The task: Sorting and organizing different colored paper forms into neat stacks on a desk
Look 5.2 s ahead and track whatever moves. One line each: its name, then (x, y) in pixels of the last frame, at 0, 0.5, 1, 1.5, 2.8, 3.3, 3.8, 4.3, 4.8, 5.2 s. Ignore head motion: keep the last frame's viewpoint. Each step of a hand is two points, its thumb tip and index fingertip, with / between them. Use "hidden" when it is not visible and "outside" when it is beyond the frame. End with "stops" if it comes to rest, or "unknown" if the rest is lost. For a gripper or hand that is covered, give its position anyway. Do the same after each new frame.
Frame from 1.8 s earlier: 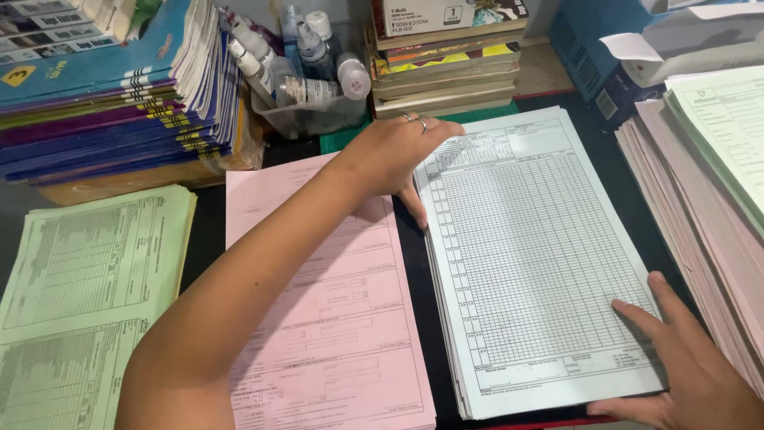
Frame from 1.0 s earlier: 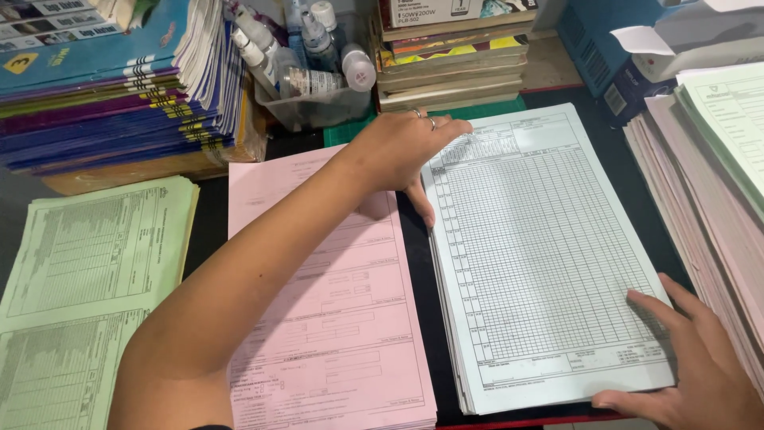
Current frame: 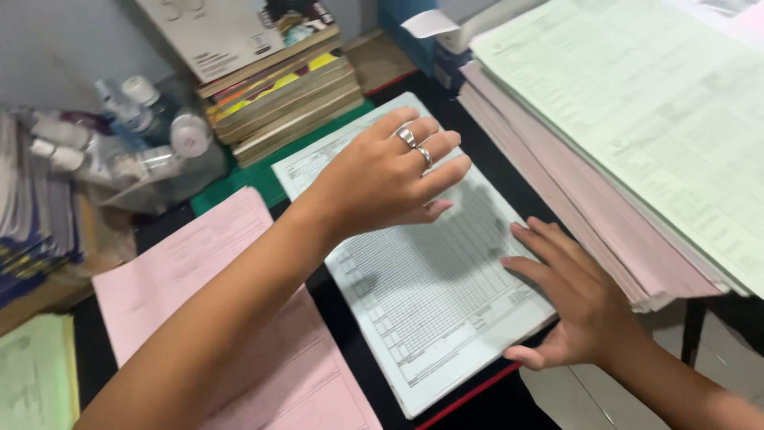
light green form sheet with boxes: (657, 125) (699, 134) (663, 126) (183, 392) outside outside outside outside outside outside
left hand: (449, 199)/(456, 164) (590, 151)/(612, 140) (562, 107)/(580, 122) (49, 314)/(99, 285) outside outside outside outside outside outside
right hand: (502, 358)/(506, 263) (506, 344)/(510, 258) (507, 334)/(524, 237) (464, 351)/(479, 323) (99, 392)/(50, 403) outside/(44, 426) outside/(60, 421) (73, 429)/(65, 427) (63, 426)/(78, 415) (66, 424)/(75, 416)

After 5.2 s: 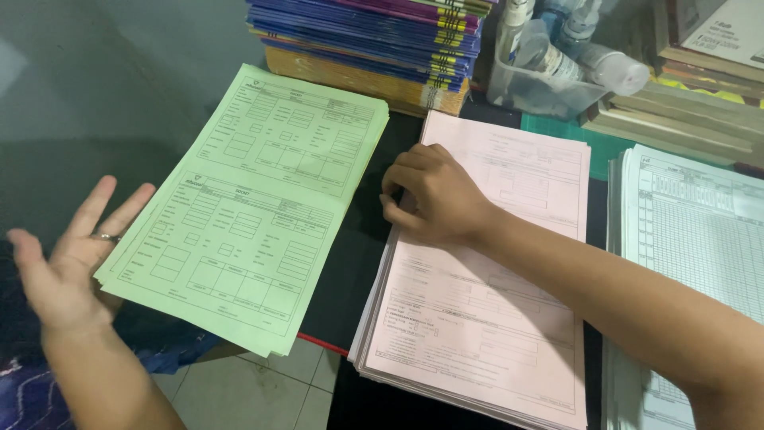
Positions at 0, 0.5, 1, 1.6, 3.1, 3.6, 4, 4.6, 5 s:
light green form sheet with boxes: (254, 195) (258, 196) (256, 198) (256, 200) (257, 196) (254, 196) (258, 194) (266, 196) (270, 196)
left hand: (12, 233)/(112, 179) (99, 254)/(90, 222) (78, 253)/(103, 219) (122, 256)/(131, 224) (150, 189)/(150, 161) (165, 174)/(171, 139) (191, 191)/(181, 152) (198, 189)/(197, 156) (203, 191)/(195, 155)
right hand: (386, 198)/(389, 198) (380, 200)/(390, 198) (367, 203)/(375, 186) (379, 142)/(390, 133) (369, 222)/(386, 212) (359, 251)/(357, 231) (357, 264)/(375, 239) (360, 260)/(373, 242) (365, 254)/(391, 254)

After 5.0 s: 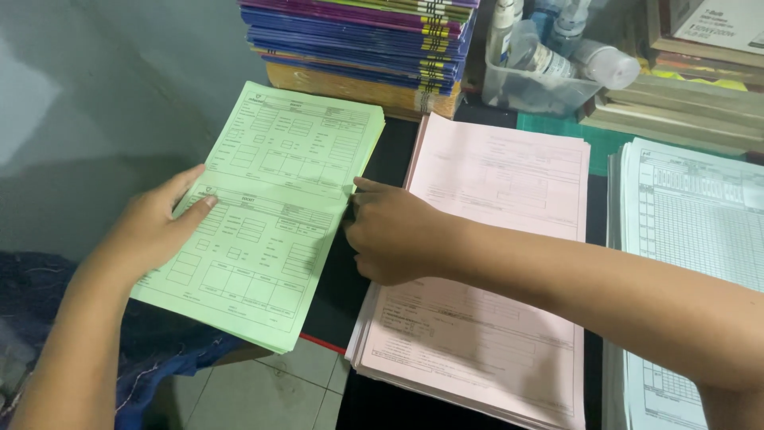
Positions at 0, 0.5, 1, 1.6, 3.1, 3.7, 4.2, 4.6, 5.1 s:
light green form sheet with boxes: (270, 201) (274, 199) (268, 200) (266, 202) (285, 206) stops
stack of pink forms: (483, 293) (483, 293) (483, 293) (483, 293) (496, 258) stops
left hand: (210, 198)/(204, 166) (210, 194)/(208, 165) (168, 189)/(174, 165) (115, 236)/(151, 215) (426, 174)/(392, 183) (421, 162)/(409, 159) (444, 197)/(448, 140) (445, 206)/(447, 147) (447, 214)/(445, 149)
right hand: (362, 253)/(388, 253) (344, 276)/(370, 283) (326, 311)/(364, 299) (394, 134)/(399, 135) (580, 197)/(613, 197) (609, 179)/(614, 153) (597, 190)/(591, 158) (586, 194)/(585, 163) (580, 206)/(570, 180)

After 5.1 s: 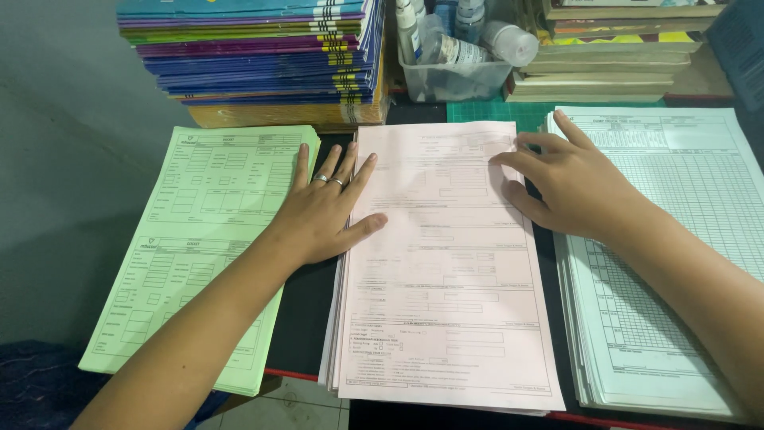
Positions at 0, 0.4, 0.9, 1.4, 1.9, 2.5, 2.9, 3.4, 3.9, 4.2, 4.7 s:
left hand: (386, 219)/(374, 155) (384, 213)/(375, 150) (372, 197)/(363, 138) (363, 195)/(376, 176) (307, 172)/(325, 138) (375, 423)/(358, 290) (361, 414)/(357, 290) (356, 408)/(362, 297) (355, 404)/(360, 292) (363, 400)/(363, 292) (364, 404)/(367, 292)
right hand: (510, 185)/(497, 161) (518, 172)/(506, 156) (522, 170)/(519, 153) (512, 182)/(499, 153) (553, 170)/(548, 157) outside/(515, 322) (523, 425)/(518, 325) (522, 426)/(505, 326) (522, 425)/(509, 335) (520, 416)/(512, 333) (519, 417)/(511, 319)

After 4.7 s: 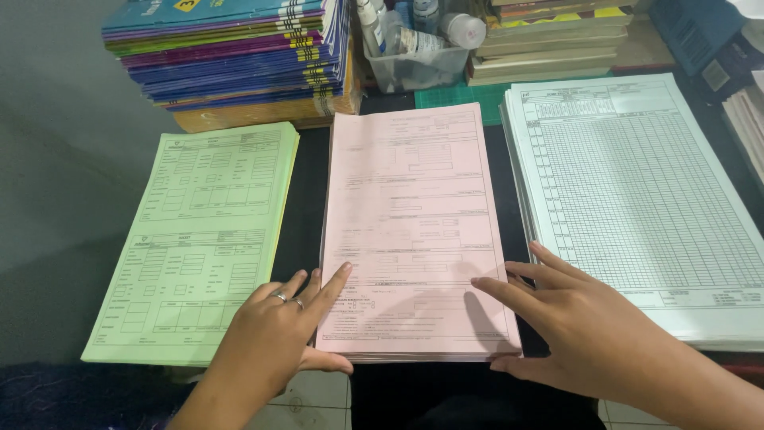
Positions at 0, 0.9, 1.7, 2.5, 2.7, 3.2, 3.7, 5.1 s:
left hand: (352, 375)/(346, 269) (342, 145)/(336, 129) (346, 149)/(342, 129) (367, 171)/(337, 126) (365, 172)/(338, 128) (352, 155)/(334, 121) (350, 156)/(327, 132) (423, 120)/(420, 92)
right hand: (493, 369)/(476, 277) (468, 134)/(471, 115) (466, 130)/(470, 117) (468, 132)/(468, 110) (466, 133)/(465, 112) (462, 138)/(464, 108) (461, 137)/(457, 100) (460, 138)/(457, 105)

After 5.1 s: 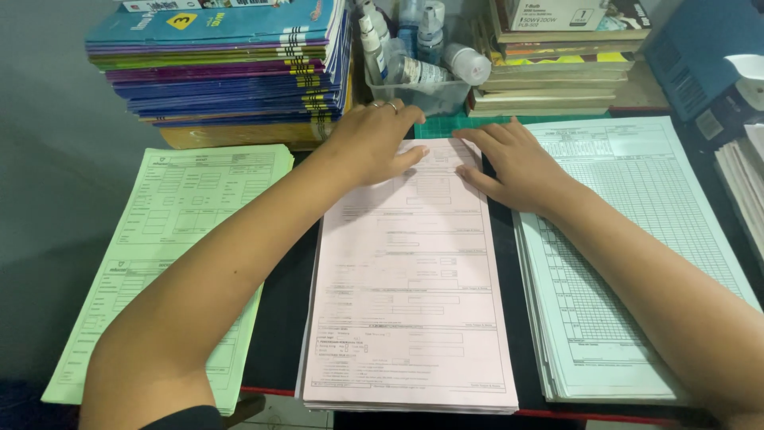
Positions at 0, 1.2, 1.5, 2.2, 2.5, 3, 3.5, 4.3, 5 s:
left hand: (422, 150)/(419, 120) (412, 131)/(394, 139) (405, 135)/(393, 137) (395, 139)/(390, 139) (394, 142)/(390, 140) (396, 145)/(390, 143) (387, 126)/(389, 132) (349, 166)/(341, 154) (342, 154)/(337, 151)

